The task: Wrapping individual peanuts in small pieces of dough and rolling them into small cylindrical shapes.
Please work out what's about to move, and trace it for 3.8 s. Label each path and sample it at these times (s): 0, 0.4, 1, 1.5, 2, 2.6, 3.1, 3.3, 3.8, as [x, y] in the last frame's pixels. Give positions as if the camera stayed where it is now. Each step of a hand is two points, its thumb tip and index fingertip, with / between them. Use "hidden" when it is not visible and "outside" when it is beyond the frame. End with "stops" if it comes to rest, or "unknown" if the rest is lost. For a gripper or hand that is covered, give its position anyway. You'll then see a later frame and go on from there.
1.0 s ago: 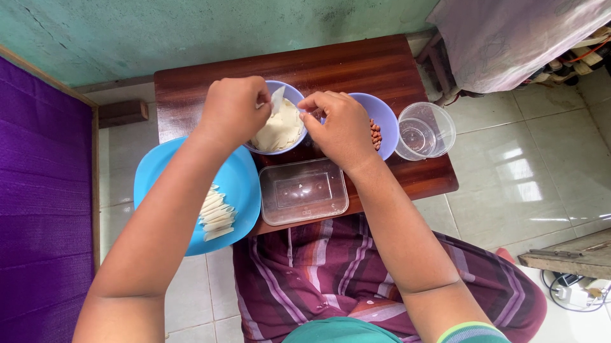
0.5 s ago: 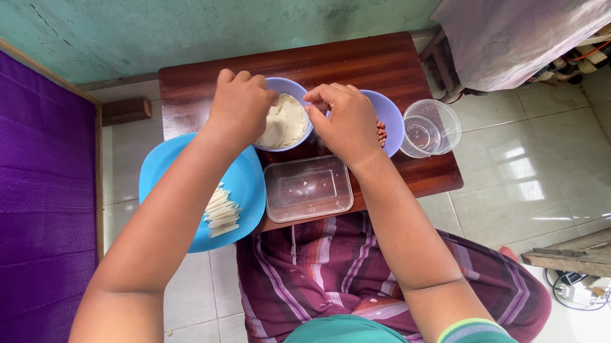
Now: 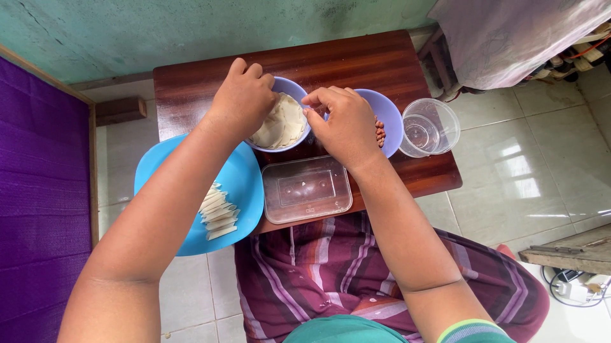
thin pale dough piece: hidden hidden [272, 121] hidden hidden [284, 108] [275, 126] [271, 125] [275, 116]
left hand: [257, 103]/[263, 97] [256, 105]/[267, 95] [265, 118]/[266, 106] [275, 112]/[275, 109] [275, 107]/[273, 102] [273, 101]/[272, 102] [265, 114]/[269, 112] [263, 113]/[266, 112] [268, 101]/[273, 103]
right hand: [309, 113]/[306, 105] [308, 114]/[306, 106] [305, 114]/[305, 109] [311, 114]/[310, 109] [306, 111]/[306, 105] [307, 112]/[304, 102] [295, 125]/[278, 104] [282, 121]/[272, 98] [284, 123]/[275, 91]

